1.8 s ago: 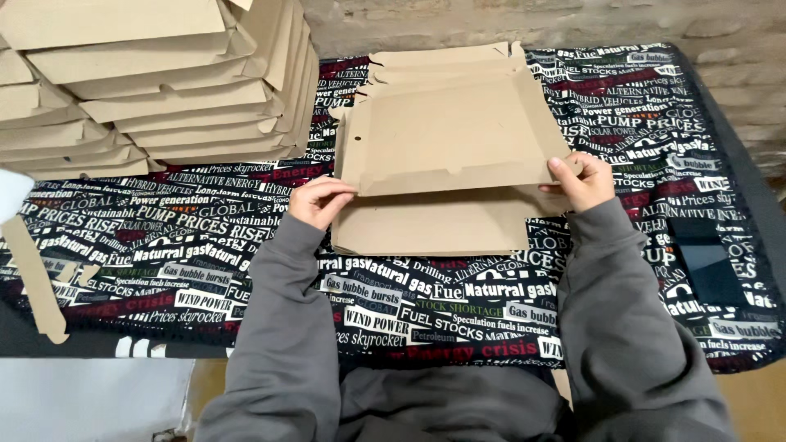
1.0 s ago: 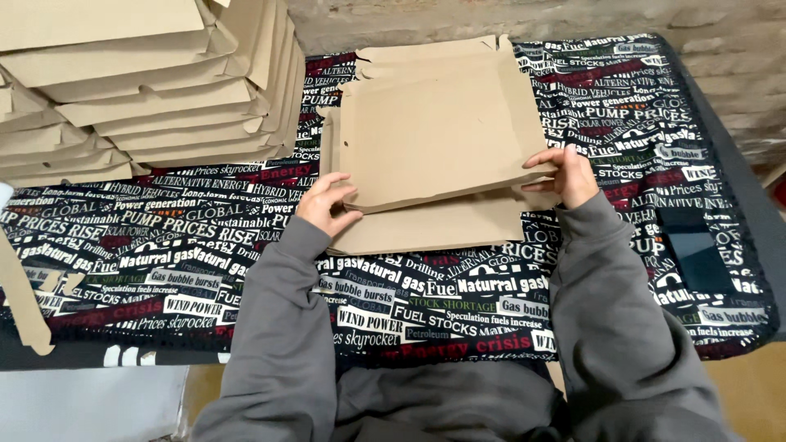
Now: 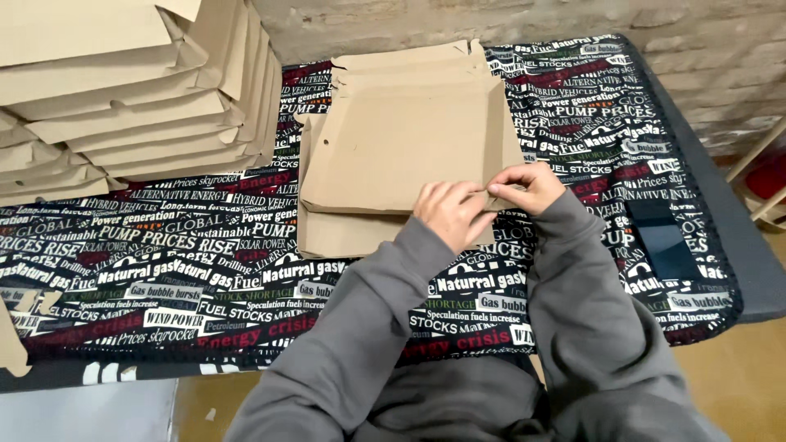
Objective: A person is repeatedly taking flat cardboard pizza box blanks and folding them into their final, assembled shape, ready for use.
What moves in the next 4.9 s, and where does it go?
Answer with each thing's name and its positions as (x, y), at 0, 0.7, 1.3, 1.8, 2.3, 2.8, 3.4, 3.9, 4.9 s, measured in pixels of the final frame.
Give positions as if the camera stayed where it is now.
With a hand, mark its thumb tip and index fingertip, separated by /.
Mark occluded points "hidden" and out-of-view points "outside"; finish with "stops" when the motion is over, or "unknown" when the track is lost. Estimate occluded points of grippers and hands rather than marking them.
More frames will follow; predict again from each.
brown cardboard pizza box lid: (408, 145) (406, 144) (404, 143) (404, 145) (406, 141) (428, 143) (411, 200) (410, 214) (426, 216)
left hand: (494, 214)/(482, 206) (486, 200)/(477, 205) (486, 205)/(474, 217) (497, 210)/(477, 214) (498, 212)/(476, 212) (519, 227)/(486, 209) (248, 142)/(243, 119) (236, 172)/(251, 143) (282, 183)/(276, 177)
right hand: (488, 191)/(485, 188) (486, 185)/(477, 183) (496, 156)/(489, 153) (493, 162)/(484, 165) (487, 163)/(485, 167) (503, 156)/(502, 146) (510, 172)/(499, 142) (506, 176)/(488, 156) (512, 172)/(489, 156)

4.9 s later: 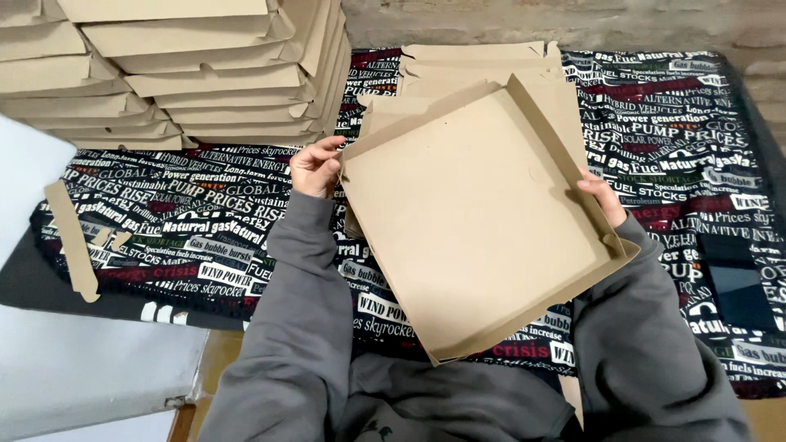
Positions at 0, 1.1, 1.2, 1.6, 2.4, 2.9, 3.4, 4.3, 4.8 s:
brown cardboard pizza box lid: (476, 215) (664, 83) (668, 85) (668, 89) (642, 95) (656, 90) (551, 57) (486, 96) (475, 69)
brown cardboard pizza box base: (442, 169) (456, 177) (462, 188) (470, 195) stops
left hand: (340, 161)/(335, 155) (361, 180)/(368, 158) (369, 190)/(375, 170) (361, 132)/(358, 118) (375, 120)/(389, 111) (388, 115)/(385, 117) (381, 6)/(347, 13) (376, 104)/(383, 79) (341, 84)/(355, 65)
right hand: (576, 182)/(552, 163) (676, 148)/(749, 132) (686, 149)/(759, 132) (685, 152)/(758, 135) (678, 147)/(748, 128) (691, 147)/(762, 124) (663, 114)/(720, 52) (609, 89)/(597, 62) (548, 145)/(565, 129)

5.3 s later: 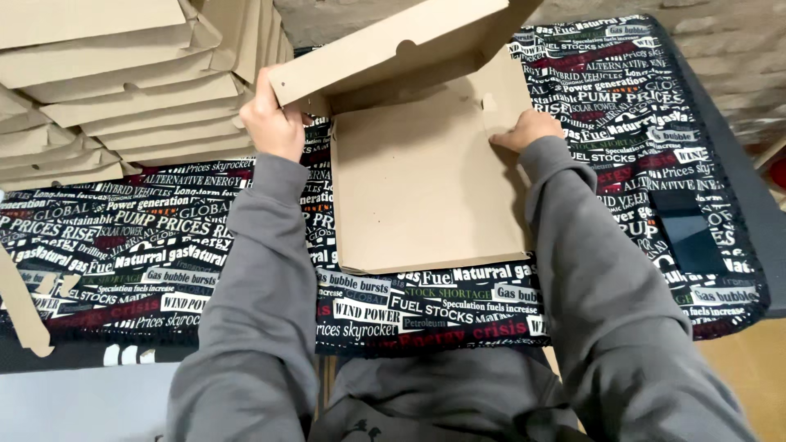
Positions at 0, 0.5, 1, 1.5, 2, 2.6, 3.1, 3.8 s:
brown cardboard pizza box lid: (408, 55) (412, 61) (411, 76) (418, 119) (417, 163) (420, 185) (419, 193) (417, 194)
brown cardboard pizza box base: (427, 184) (423, 183) (419, 185) (411, 191) (415, 207) (420, 207) (419, 211) hidden
left hand: (274, 103)/(288, 74) (280, 110)/(291, 85) (282, 104)/(292, 100) (302, 122)/(306, 122) (317, 192)/(310, 185) (348, 273)/(335, 225) (352, 269)/(333, 238) (335, 272)/(329, 252)
right hand: (490, 139)/(522, 136) (491, 157)/(501, 158) (479, 178)/(515, 178) (485, 192)/(489, 181) (500, 197)/(501, 179) (524, 216)/(517, 218) (522, 234)/(509, 242) (513, 250)/(514, 261)

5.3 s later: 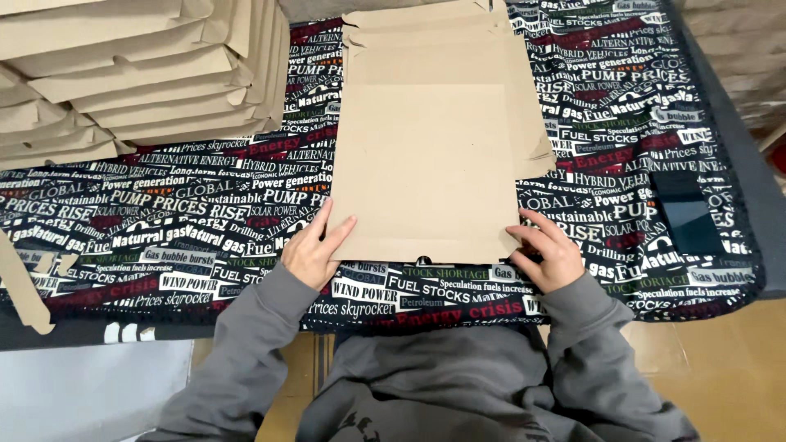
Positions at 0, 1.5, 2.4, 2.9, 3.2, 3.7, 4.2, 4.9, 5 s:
brown cardboard pizza box lid: (426, 166) (433, 164) (434, 161) (435, 160) (439, 159) (442, 159) stops
left hand: (343, 244)/(351, 221) (349, 257)/(328, 241) (345, 252)/(334, 241) (342, 251)/(334, 233) (344, 243)/(337, 234) (348, 243)/(342, 232) (341, 234)/(338, 232) (351, 234)/(346, 222) (352, 235)/(344, 224)
right hand: (514, 248)/(509, 231) (514, 247)/(522, 221) (512, 246)/(520, 221) (514, 248)/(522, 221) (510, 245)/(524, 218) (507, 242)/(512, 210) stops

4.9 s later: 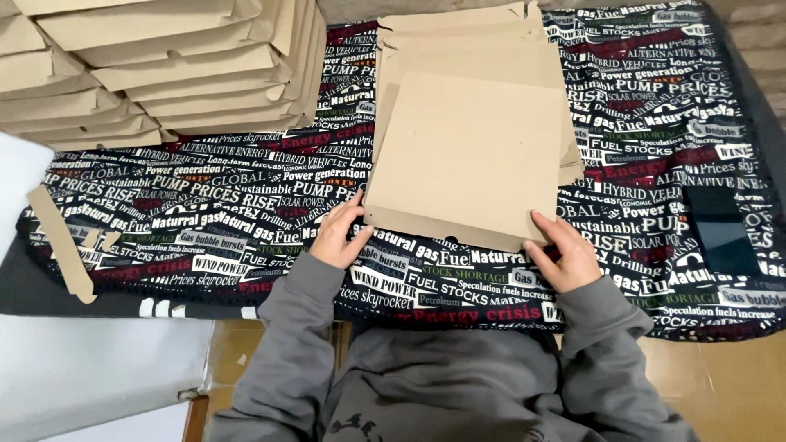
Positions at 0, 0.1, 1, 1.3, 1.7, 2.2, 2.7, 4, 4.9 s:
brown cardboard pizza box lid: (469, 155) (468, 155) (441, 221) (442, 220) (441, 216) (444, 212) (442, 206) stops
left hand: (371, 228)/(367, 216) (372, 229)/(365, 217) (356, 313)/(349, 311) (358, 315)/(354, 308) (347, 308)/(343, 306) (344, 310)/(346, 299) (339, 290)/(336, 291) (342, 299)/(336, 279) (335, 277)/(332, 277)
right hand: (527, 247)/(534, 216) (522, 253)/(535, 213) (537, 300)/(530, 262) (542, 296)/(530, 261) (535, 293)/(528, 261) (535, 290)/(529, 261) (526, 288)/(526, 264) (525, 289)/(538, 250) (525, 289)/(531, 258)

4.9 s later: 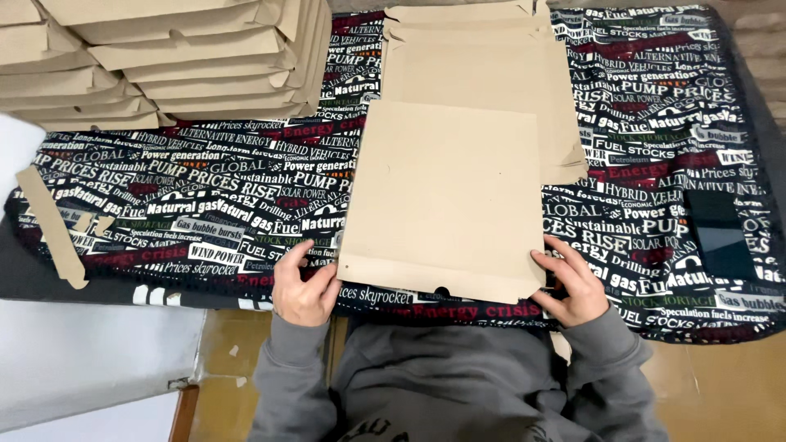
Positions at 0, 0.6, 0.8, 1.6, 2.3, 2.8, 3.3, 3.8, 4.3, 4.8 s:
brown cardboard pizza box lid: (446, 194) (447, 196) (446, 194) (447, 193) (447, 195) (454, 194) (455, 191) (458, 187) (446, 220) (434, 250)
left hand: (336, 267)/(334, 267) (344, 274)/(339, 279) (343, 267)/(337, 249) (343, 272)/(348, 248) (349, 274)/(352, 250) (360, 280)/(362, 258) (374, 278)/(367, 266) (379, 272)/(366, 232) (374, 319)/(347, 275) (368, 344)/(304, 285)
right hand: (525, 286)/(533, 255) (525, 288)/(533, 257) (525, 287)/(532, 256) (525, 287)/(530, 257) (526, 288)/(534, 257) (514, 293)/(548, 237) (529, 289)/(542, 249) (525, 281)/(545, 246) (537, 307)/(549, 269) (553, 292)/(548, 263)

